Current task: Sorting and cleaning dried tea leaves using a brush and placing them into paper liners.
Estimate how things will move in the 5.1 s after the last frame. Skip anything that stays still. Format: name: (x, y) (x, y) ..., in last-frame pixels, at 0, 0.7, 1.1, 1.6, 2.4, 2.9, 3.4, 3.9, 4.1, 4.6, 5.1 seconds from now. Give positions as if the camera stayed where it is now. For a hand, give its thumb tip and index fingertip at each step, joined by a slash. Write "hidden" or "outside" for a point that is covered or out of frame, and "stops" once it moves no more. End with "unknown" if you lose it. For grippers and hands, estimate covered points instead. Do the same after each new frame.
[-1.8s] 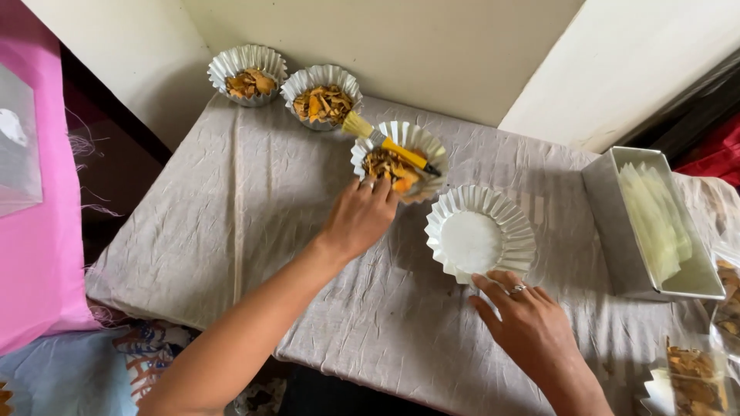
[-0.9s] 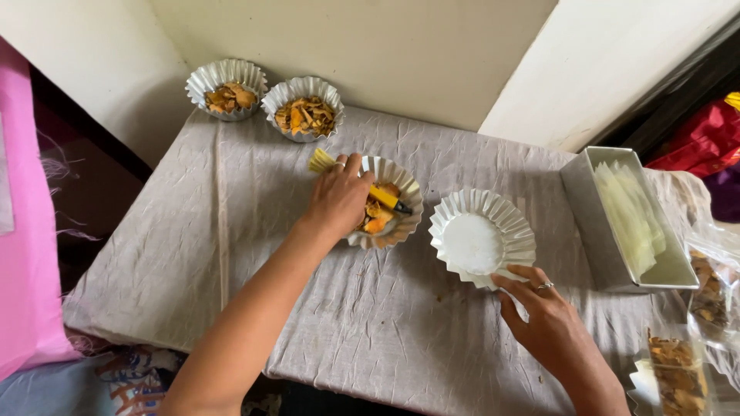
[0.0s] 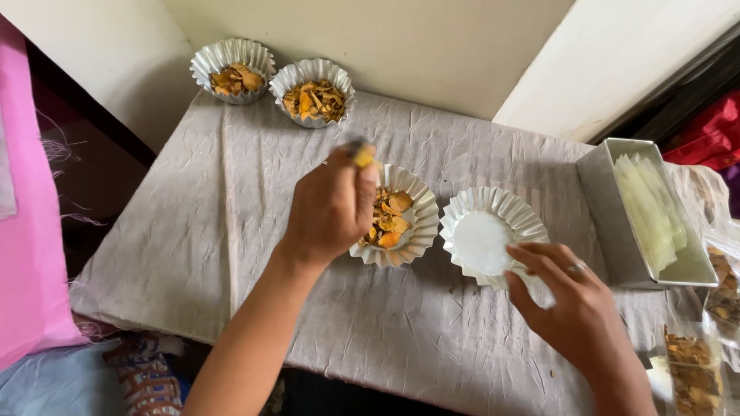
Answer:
yellow-handled brush: (360, 162) (336, 163) (364, 194) (334, 168) (335, 170) (341, 191) (350, 175) (348, 173) (347, 172) (374, 192) (333, 170)
small dried yellow-brown slice: hidden (393, 214) (431, 212) (478, 221) hidden hidden (508, 263) stops
round dried tan slice: hidden hidden hidden (407, 221) (420, 207) (425, 201) (487, 237) (497, 237) stops
dried bright orange slice: (390, 239) (390, 239) (390, 239) (390, 239) (390, 239) (390, 239) (390, 239) (396, 238) (398, 238) (419, 199) (485, 217)
left hand: (368, 168)/(372, 158) (346, 162)/(345, 149) (396, 201)/(379, 188) (359, 169)/(339, 160) (361, 171)/(346, 158) (375, 189)/(365, 180) (374, 183)/(365, 173) (372, 177)/(359, 169) (371, 177)/(359, 170) (392, 194)/(384, 188) (358, 174)/(349, 166)
right hand: (508, 279)/(507, 250) (403, 222)/(398, 214) (432, 213)/(428, 204) (483, 223)/(480, 214) (426, 225)/(432, 214) (433, 215)/(432, 198) (486, 227)/(487, 205) (397, 246)/(397, 239) (396, 241)/(399, 238) (428, 198)/(430, 200) (486, 218)/(495, 224)

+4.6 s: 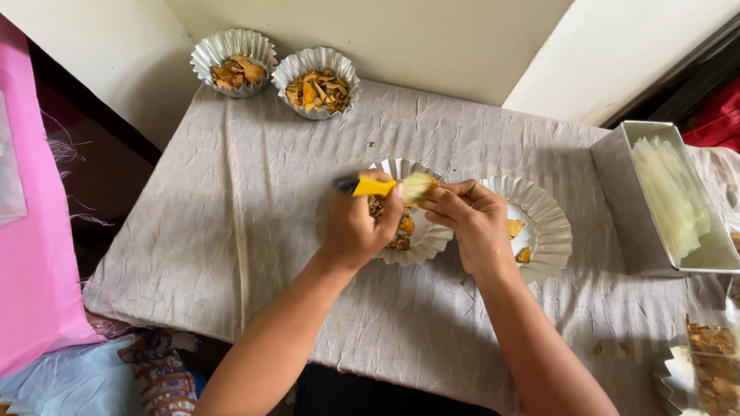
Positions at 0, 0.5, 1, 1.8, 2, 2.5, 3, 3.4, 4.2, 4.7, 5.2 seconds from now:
yellow-handled brush: (384, 186) (341, 164) (351, 157) (335, 170) (343, 161) (352, 157) (355, 175) (353, 165) (349, 160) (351, 172) (358, 169)
dried bright orange slice: (430, 192) (499, 209) (489, 225) stops
curled dried orange-brown slice: hidden hidden (415, 211) (472, 194) (497, 237) stops
large dried orange-tan slice: (414, 191) (414, 191) (414, 191) (414, 191) (414, 191) (414, 195) (432, 194) (508, 198) (520, 261) stops
dried brown slice: hidden hidden hidden hidden hidden hidden hidden hidden (402, 220) (432, 197) (515, 225)
left hand: (401, 187)/(394, 181) (367, 167)/(357, 159) (374, 162)/(361, 156) (365, 167)/(355, 157) (370, 166)/(359, 157) (372, 161)/(359, 156) (384, 175)/(377, 169) (375, 171)/(368, 162) (372, 161)/(361, 158) (381, 174)/(372, 166) (382, 177)/(374, 167)
right hand: (438, 190)/(440, 191) (500, 209)/(509, 215) (420, 213)/(414, 206) (486, 207)/(489, 202) (506, 217)/(508, 226) (411, 204)/(420, 203) (449, 195)/(445, 208) (523, 207)/(521, 206) (405, 221)/(411, 216) (439, 196)/(436, 197) (524, 221)/(522, 225)

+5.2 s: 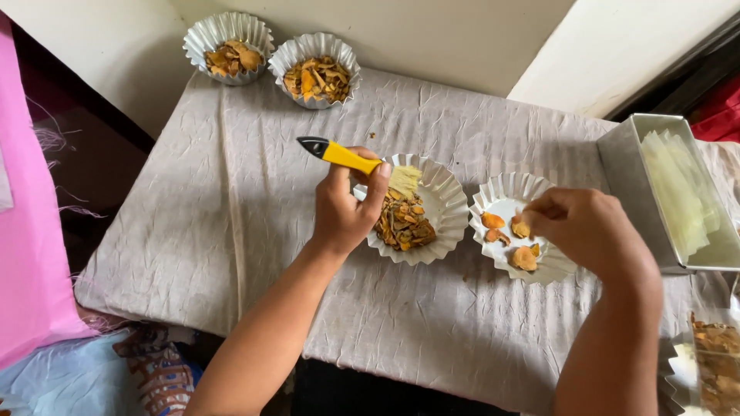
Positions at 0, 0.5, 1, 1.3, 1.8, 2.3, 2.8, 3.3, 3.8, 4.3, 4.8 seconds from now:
yellow-handled brush: (358, 163) (353, 162) (356, 176) (354, 182) (365, 167) (360, 163) (363, 173) (368, 184) (360, 172) (353, 156) (347, 157)
dried orange-brown slice: hidden (405, 217) (434, 203) (431, 202) (516, 227) hidden hidden hidden hidden hidden hidden
dried orange-brown slice: hidden hidden hidden hidden hidden (414, 227) (440, 199) (436, 190) (455, 188) hidden hidden
left hand: (384, 172)/(375, 161) (384, 166)/(370, 158) (389, 182)/(380, 169) (395, 186)/(385, 172) (391, 175)/(382, 163) (391, 168)/(378, 160) (391, 179)/(382, 168) (398, 183)/(386, 171) (389, 172)/(381, 164) (378, 156)/(367, 150) (374, 159)/(364, 151)
right hand: (529, 218)/(526, 222) (415, 238)/(410, 224) (430, 197)/(425, 192) (437, 195)/(431, 191) (519, 226)/(516, 225) (418, 232)/(419, 228) (445, 197)/(445, 192) (441, 197)/(439, 185) (465, 189)/(458, 180) (447, 220)/(446, 204) (418, 211)/(415, 200)

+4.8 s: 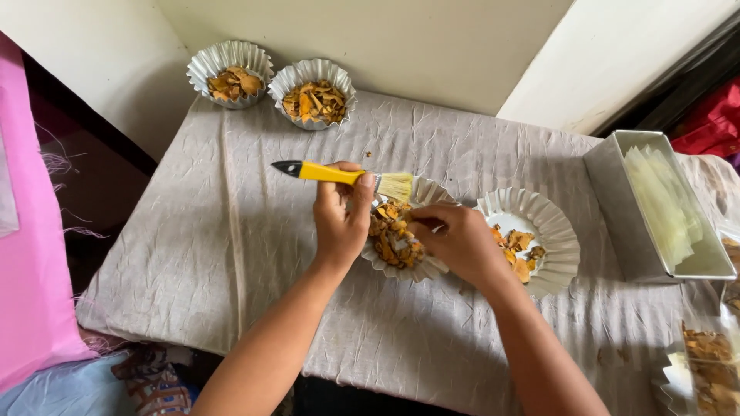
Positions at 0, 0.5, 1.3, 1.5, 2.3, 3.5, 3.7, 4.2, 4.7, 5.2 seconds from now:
yellow-handled brush: (342, 177) (348, 198) (340, 182) (342, 182) (357, 193) (344, 178) (343, 179) (373, 211) (348, 185) (341, 178)
dried orange-brown slice: (408, 218) (435, 215) hidden hidden hidden hidden hidden hidden hidden hidden
dried orange-brown slice: hidden hidden hidden (406, 248) (434, 214) hidden hidden hidden hidden hidden
dried orange-brown slice: hidden hidden hidden hidden hidden (407, 238) (412, 225) (434, 213) (489, 232) hidden
left hand: (369, 178)/(359, 170) (380, 204)/(373, 193) (370, 184)/(357, 174) (369, 183)/(357, 174) (389, 199)/(378, 187) (370, 179)/(358, 171) (371, 180)/(357, 172) (406, 213)/(398, 201) (379, 187)/(368, 178) (368, 177)/(355, 170)
right hand: (412, 227)/(409, 216) (440, 213)/(430, 207) (414, 253)/(414, 239) (399, 255)/(401, 242) (433, 213)/(433, 201) (405, 242)/(404, 231) (416, 233)/(413, 227) (431, 216)/(431, 207) (486, 230)/(488, 211) (396, 237)/(399, 217)

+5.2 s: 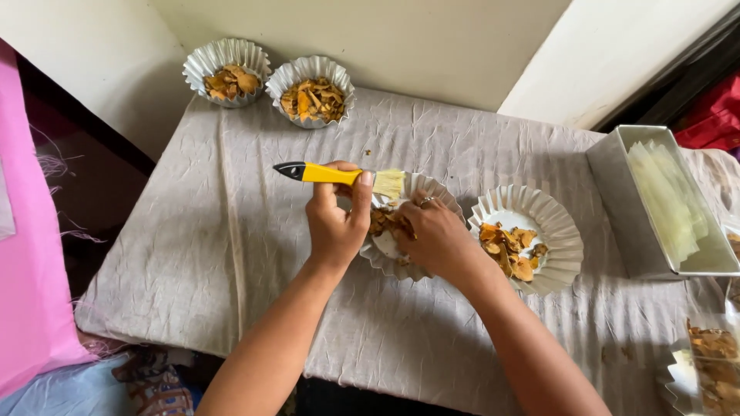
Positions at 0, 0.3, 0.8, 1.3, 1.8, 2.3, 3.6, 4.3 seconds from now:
yellow-handled brush: (340, 177) (341, 179) (359, 199) (350, 186) (328, 193) (359, 193) (328, 175) (352, 192)
dried orange-brown slice: (399, 223) (421, 219) (436, 205) (518, 235) hidden hidden hidden hidden
pinch of dried orange bits: hidden hidden hidden hidden (415, 235) (436, 205) hidden hidden
pinch of dried orange bits: hidden hidden hidden hidden hidden hidden (395, 231) (439, 212)
left hand: (367, 175)/(354, 168) (370, 180)/(358, 171) (394, 205)/(383, 194) (379, 192)/(369, 182) (363, 189)/(349, 178) (392, 200)/(381, 190) (359, 175)/(346, 166) (381, 194)/(371, 185)
right hand: (396, 235)/(399, 215) (427, 225)/(421, 217) (439, 203)/(435, 200) (525, 238)/(524, 235) (410, 243)/(410, 222) (438, 201)/(436, 198) (392, 241)/(397, 219) (439, 212)/(436, 205)

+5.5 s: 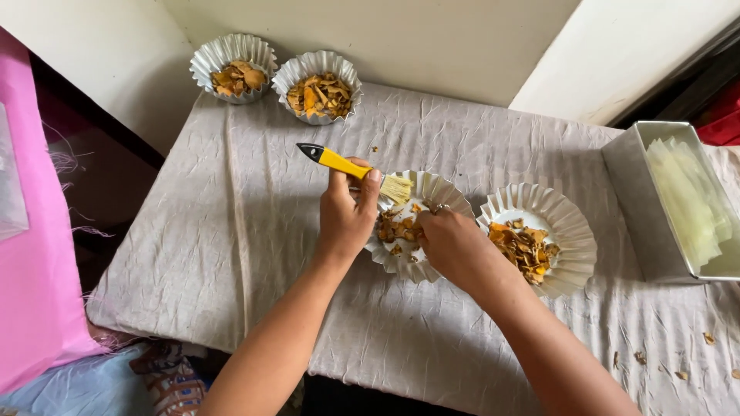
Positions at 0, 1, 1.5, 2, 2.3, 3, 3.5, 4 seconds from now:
yellow-handled brush: (355, 170) (346, 169) (359, 185) (367, 182) (357, 173) (355, 170) (362, 188) (360, 186)
pinch of dried orange bits: hidden (421, 226) (440, 209) (515, 229) hidden hidden hidden hidden
pinch of dried orange bits: hidden hidden hidden hidden hidden (411, 224) (445, 215) (446, 218)
left hand: (376, 171)/(367, 168) (372, 172)/(359, 166) (392, 190)/(383, 180) (390, 190)/(382, 179) (384, 177)/(373, 169) (378, 172)/(367, 167) (391, 195)/(382, 182) (390, 193)/(380, 183)
right hand: (422, 244)/(423, 236) (421, 235)/(427, 230) (448, 207)/(446, 198) (526, 237)/(522, 226) (472, 239)/(471, 212) (416, 237)/(418, 222) (443, 213)/(435, 203) (449, 221)/(441, 210)

